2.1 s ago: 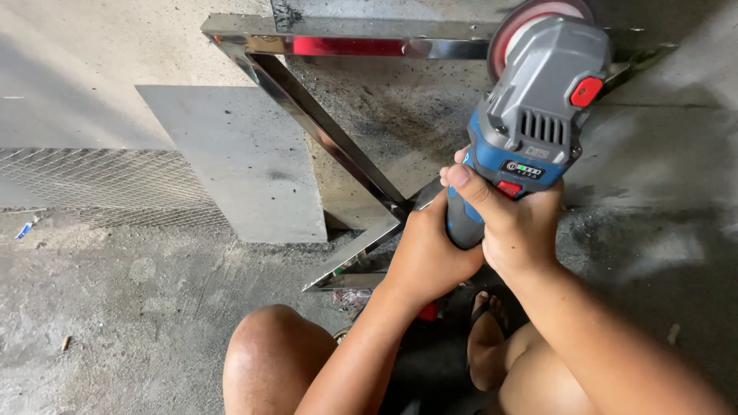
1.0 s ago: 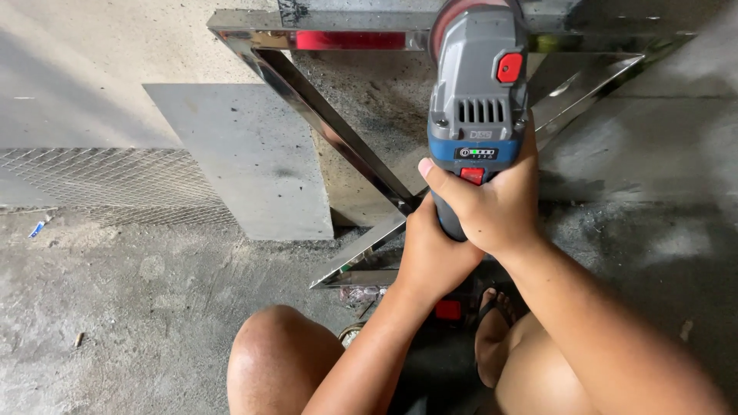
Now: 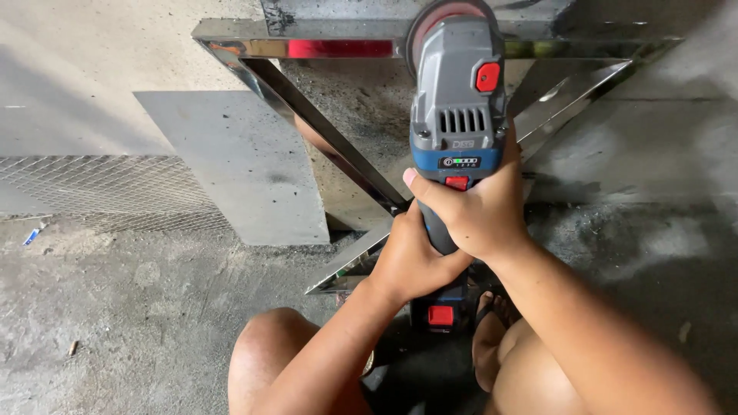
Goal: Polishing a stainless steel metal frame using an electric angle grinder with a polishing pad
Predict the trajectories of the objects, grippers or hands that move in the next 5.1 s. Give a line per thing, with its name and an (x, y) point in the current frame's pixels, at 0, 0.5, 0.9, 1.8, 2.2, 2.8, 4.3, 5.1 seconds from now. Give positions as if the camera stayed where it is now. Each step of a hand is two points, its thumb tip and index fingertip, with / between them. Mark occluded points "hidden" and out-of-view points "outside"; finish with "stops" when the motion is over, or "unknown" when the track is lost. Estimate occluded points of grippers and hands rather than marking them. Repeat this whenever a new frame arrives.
grey and blue cordless angle grinder: (459, 159) (469, 164) (451, 172) (453, 181) (462, 176) (445, 179) (492, 177) (470, 167)
left hand: (469, 246)/(447, 212) (461, 252)/(446, 213) (461, 248)/(443, 215) (463, 253)/(449, 219) (466, 253)/(450, 215) (464, 250)/(451, 214) (479, 252)/(463, 219) (467, 242)/(450, 209)
right hand: (417, 175)/(450, 117) (424, 176)/(458, 129) (410, 183)/(450, 122) (413, 191)/(452, 135) (422, 186)/(465, 134) (412, 194)/(446, 128) (449, 186)/(485, 140) (425, 175)/(473, 121)

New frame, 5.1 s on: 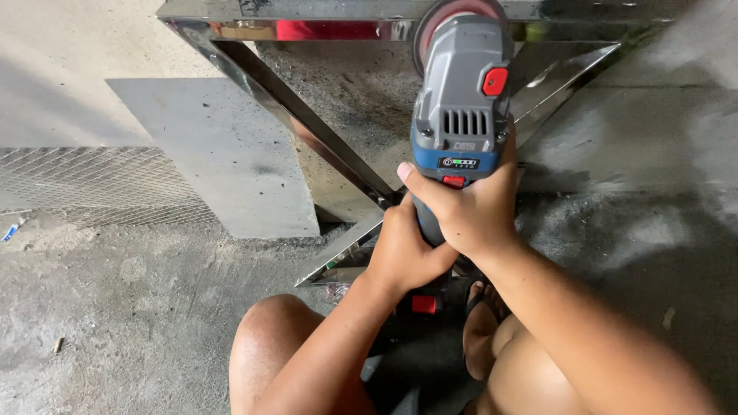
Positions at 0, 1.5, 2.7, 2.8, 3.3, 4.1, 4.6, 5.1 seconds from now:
grey and blue cordless angle grinder: (458, 160) (440, 164) (445, 169) (448, 170) (437, 170) (441, 172) (424, 172) (431, 176)
right hand: (412, 170)/(459, 113) (398, 177)/(432, 110) (406, 181)/(447, 116) (409, 180)/(449, 120) (403, 187)/(438, 116) (407, 184)/(449, 121) (394, 189)/(431, 121) (398, 192)/(440, 126)

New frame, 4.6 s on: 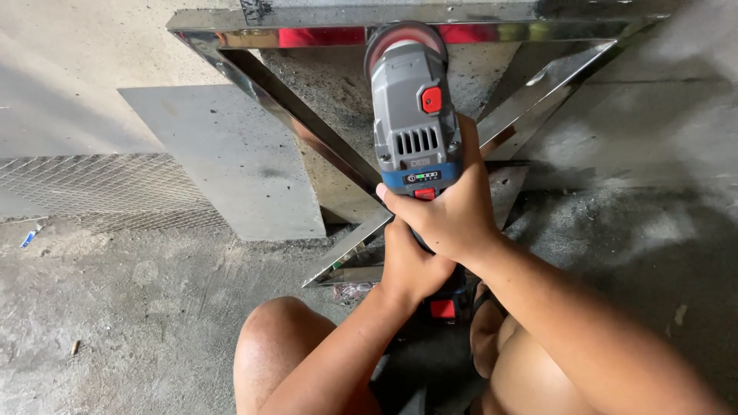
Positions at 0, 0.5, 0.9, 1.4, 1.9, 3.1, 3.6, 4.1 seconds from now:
grey and blue cordless angle grinder: (421, 174) (428, 177) (452, 177) (425, 173) (439, 170) (461, 177) (448, 177) (427, 179)
right hand: (390, 191)/(425, 123) (395, 193)/(434, 128) (414, 187)/(457, 127) (389, 190)/(425, 124) (399, 180)/(437, 125) (419, 182)/(461, 130) (410, 184)/(454, 128) (392, 194)/(428, 132)

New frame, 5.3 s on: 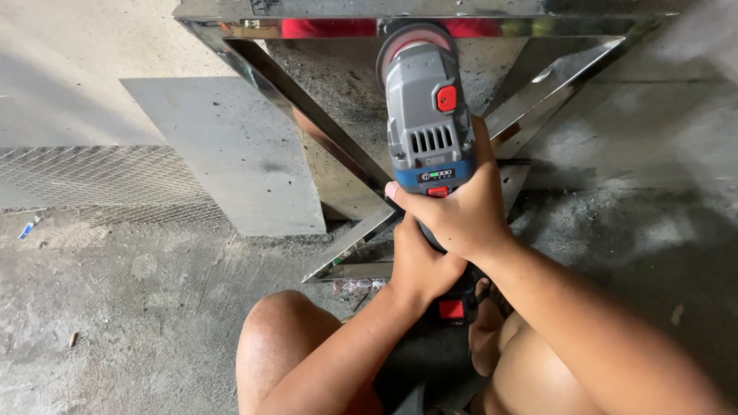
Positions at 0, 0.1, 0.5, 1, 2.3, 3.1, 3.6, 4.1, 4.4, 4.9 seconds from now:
grey and blue cordless angle grinder: (434, 173) (437, 174) (454, 174) (443, 167) (444, 165) (440, 160) (462, 154) (460, 154) (474, 146) (442, 137)
left hand: (466, 237)/(451, 203) (466, 239)/(451, 206) (470, 242)/(453, 213) (466, 234)/(451, 202) (455, 233)/(440, 205) (464, 231)/(449, 203) (457, 231)/(441, 202) (459, 231)/(441, 200) (461, 228)/(445, 197) (460, 221)/(438, 195)
right hand: (397, 190)/(435, 125) (401, 190)/(440, 127) (415, 185)/(459, 126) (404, 182)/(444, 119) (403, 173)/(446, 119) (403, 176)/(444, 111) (417, 162)/(461, 113) (415, 165)/(455, 111) (424, 156)/(465, 106) (398, 155)/(432, 100)

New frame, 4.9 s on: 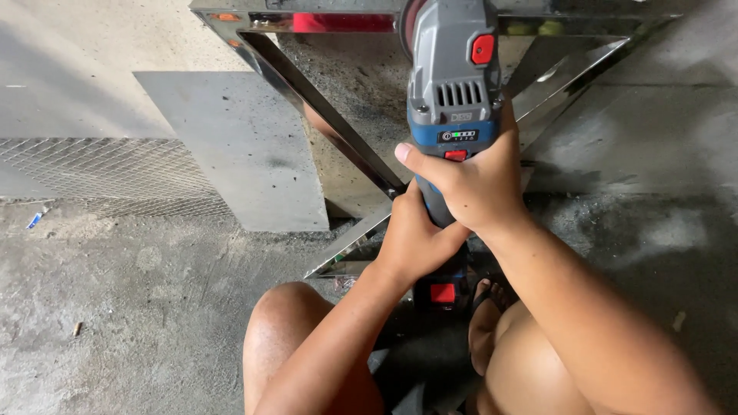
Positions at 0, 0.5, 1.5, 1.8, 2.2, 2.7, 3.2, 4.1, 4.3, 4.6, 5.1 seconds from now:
grey and blue cordless angle grinder: (455, 134) (465, 135) (446, 146) (449, 155) (444, 154) (457, 161) (435, 159) (469, 163) (477, 163) (489, 164) (451, 150)
left hand: (470, 218)/(448, 192) (468, 219)/(451, 191) (462, 221)/(446, 193) (459, 226)/(443, 195) (460, 225)/(446, 194) (463, 231)/(448, 195) (461, 223)/(445, 194) (475, 231)/(460, 200) (477, 234)/(463, 204) (477, 235)/(464, 203) (473, 227)/(455, 200)
right hand: (412, 150)/(448, 97) (418, 146)/(467, 90) (405, 158)/(446, 100) (408, 163)/(449, 107) (404, 162)/(446, 108) (414, 166)/(461, 115) (399, 171)/(440, 111) (427, 171)/(471, 120) (436, 171)/(486, 116) (444, 169)/(491, 120) (409, 166)/(446, 102)

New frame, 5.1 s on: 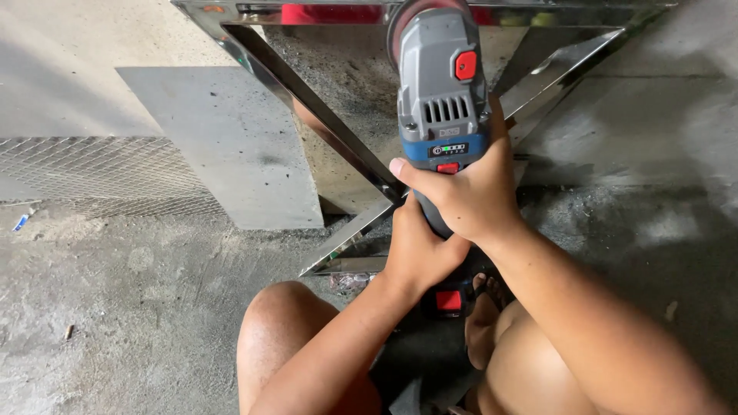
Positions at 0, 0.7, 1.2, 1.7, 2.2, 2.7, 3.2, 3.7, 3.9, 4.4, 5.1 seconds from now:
grey and blue cordless angle grinder: (446, 148) (448, 144) (454, 139) (462, 144) (497, 154) (485, 155) (444, 147) (459, 151) (447, 149) (451, 151) (506, 154)
left hand: (470, 224)/(451, 197) (464, 226)/(445, 198) (465, 227)/(445, 194) (469, 228)/(449, 195) (488, 234)/(468, 202) (485, 235)/(465, 205) (466, 225)/(450, 192) (463, 230)/(443, 199) (463, 226)/(444, 196) (466, 227)/(446, 196) (491, 237)/(471, 203)
right hand: (404, 165)/(441, 99) (405, 159)/(448, 95) (410, 153)/(453, 91) (416, 158)/(456, 99) (450, 162)/(495, 107) (441, 163)/(499, 103) (404, 162)/(449, 95) (414, 161)/(466, 105) (404, 162)/(451, 98) (409, 162)/(457, 100) (458, 161)/(512, 109)

